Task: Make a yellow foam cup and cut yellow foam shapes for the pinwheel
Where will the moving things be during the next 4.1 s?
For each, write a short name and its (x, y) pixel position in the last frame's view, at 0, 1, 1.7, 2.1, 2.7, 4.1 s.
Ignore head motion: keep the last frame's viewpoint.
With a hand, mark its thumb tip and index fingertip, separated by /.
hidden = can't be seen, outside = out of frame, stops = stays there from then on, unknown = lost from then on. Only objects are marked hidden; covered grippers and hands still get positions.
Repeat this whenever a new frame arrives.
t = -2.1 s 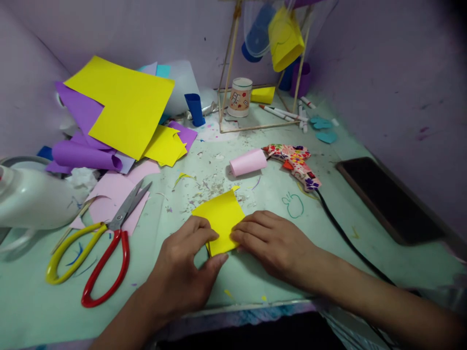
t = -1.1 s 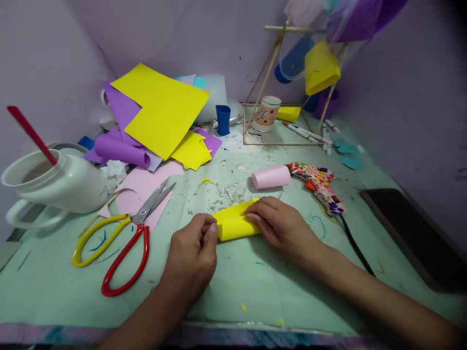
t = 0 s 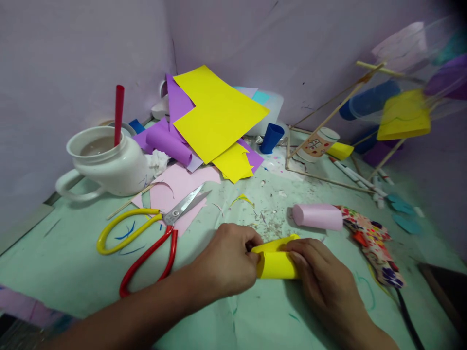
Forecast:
yellow foam piece: (277, 261) (291, 270) (298, 289) (319, 294) (324, 311) (311, 295)
left hand: (253, 256)/(265, 260) (261, 258)/(258, 257) (276, 275)/(272, 279) (280, 274)/(278, 279) (265, 293)/(273, 319) (285, 301)/(281, 301)
right hand: (293, 254)/(284, 254) (362, 294)/(325, 248) (312, 283)/(306, 279) (314, 289)/(309, 278) (308, 298)/(313, 292) (336, 276)/(348, 298)

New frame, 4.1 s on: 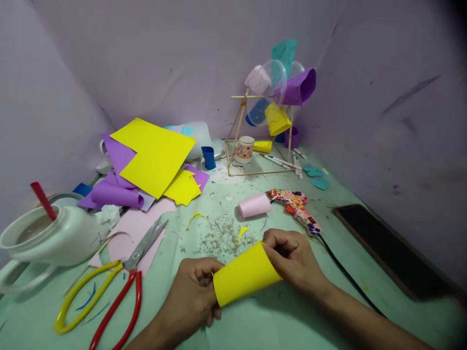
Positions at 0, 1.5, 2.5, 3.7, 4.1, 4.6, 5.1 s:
yellow foam piece: (247, 274) (247, 272) (230, 266) (250, 289) (248, 293) (241, 283) (244, 279)
left hand: (230, 289)/(231, 291) (219, 287)/(232, 265) (220, 270)/(212, 271) (232, 283)/(231, 307) (223, 283)/(230, 299) (220, 276)/(220, 293) (229, 276)/(224, 298)
right hand: (257, 251)/(269, 263) (250, 264)/(253, 261) (257, 264)/(246, 249) (249, 287)/(242, 281) (248, 285)/(246, 279) (261, 259)/(252, 265) (256, 257)/(262, 262)

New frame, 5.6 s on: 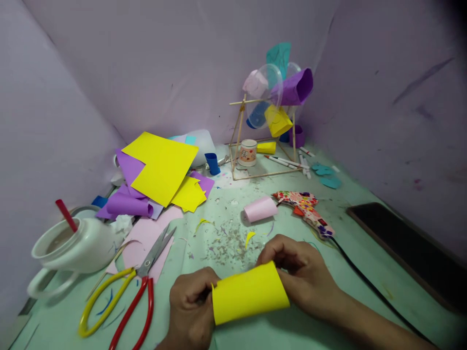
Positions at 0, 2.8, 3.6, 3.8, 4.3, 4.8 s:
yellow foam piece: (250, 293) (254, 265) (209, 225) (210, 225) (214, 225) (221, 229)
pink foam cup: (260, 210) (260, 210) (252, 209) (249, 213) (236, 243) (241, 245)
left hand: (224, 289)/(222, 309) (248, 273)/(243, 277) (211, 244)/(206, 242) (210, 246)/(206, 240) (209, 247)/(209, 241) (213, 250)/(215, 244)
right hand: (265, 271)/(263, 270) (254, 287)/(247, 235) (260, 208)/(261, 197) (256, 214)/(261, 214) (242, 234)/(244, 235) (247, 235)/(245, 235)

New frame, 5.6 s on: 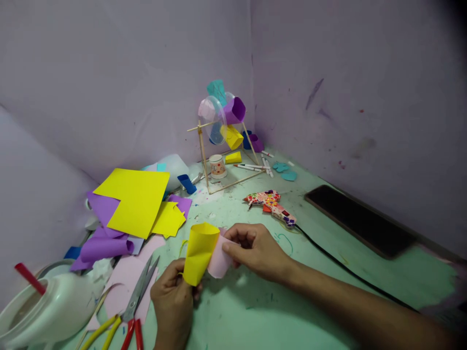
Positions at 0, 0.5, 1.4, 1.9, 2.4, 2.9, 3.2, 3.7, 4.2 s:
yellow foam piece: (200, 253) (202, 252) (208, 271) (219, 269) (210, 261) (220, 276) (218, 272) (219, 275) (225, 287)
pink foam cup: (221, 257) (222, 257) (241, 231) stops
left hand: (197, 272)/(197, 270) (199, 270)/(198, 270) (203, 279)/(204, 286) unknown
right hand: (225, 247)/(223, 249) (222, 247)/(222, 247) (241, 218)/(236, 208) (230, 256)/(218, 252) (230, 249)/(226, 224) (224, 273)/(228, 289) (231, 248)/(243, 250) (227, 250)/(229, 253) (239, 265)/(228, 265)

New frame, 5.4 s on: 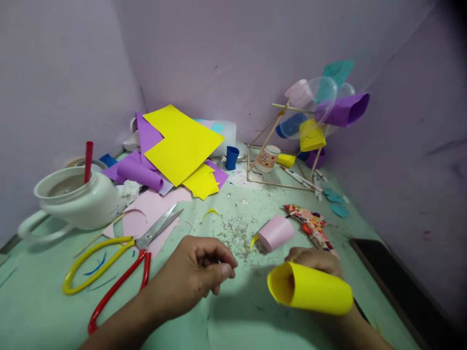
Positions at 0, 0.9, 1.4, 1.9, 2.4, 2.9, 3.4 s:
yellow foam piece: hidden (258, 292) (259, 280) (278, 282) (260, 291) (262, 284) (264, 286)
left hand: (233, 271)/(237, 274) (237, 285)/(232, 295) (238, 274)/(232, 284) (237, 262)/(239, 277) (238, 289)/(242, 288) (249, 290)/(246, 286) (240, 282)/(245, 292)

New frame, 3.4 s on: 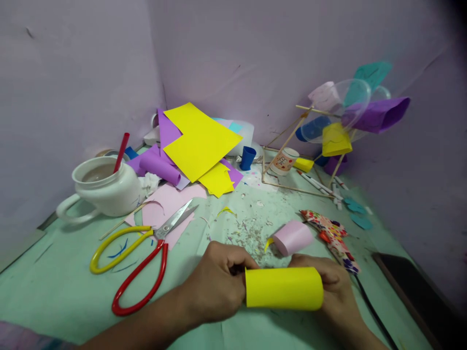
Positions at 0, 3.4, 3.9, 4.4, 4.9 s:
yellow foam piece: (284, 289) (246, 236) (264, 211) (263, 213) (266, 217)
pink foam cup: (292, 238) (292, 238) (283, 240) (283, 239) (278, 242)
left hand: (260, 281)/(265, 292) (241, 250)/(240, 253) (257, 229)/(254, 224) (256, 228)/(253, 224) (256, 234)/(258, 229)
right hand: (285, 277)/(289, 292) (330, 220)/(319, 217) (297, 233)/(293, 231) (298, 233)/(301, 239) (289, 232)/(296, 239)

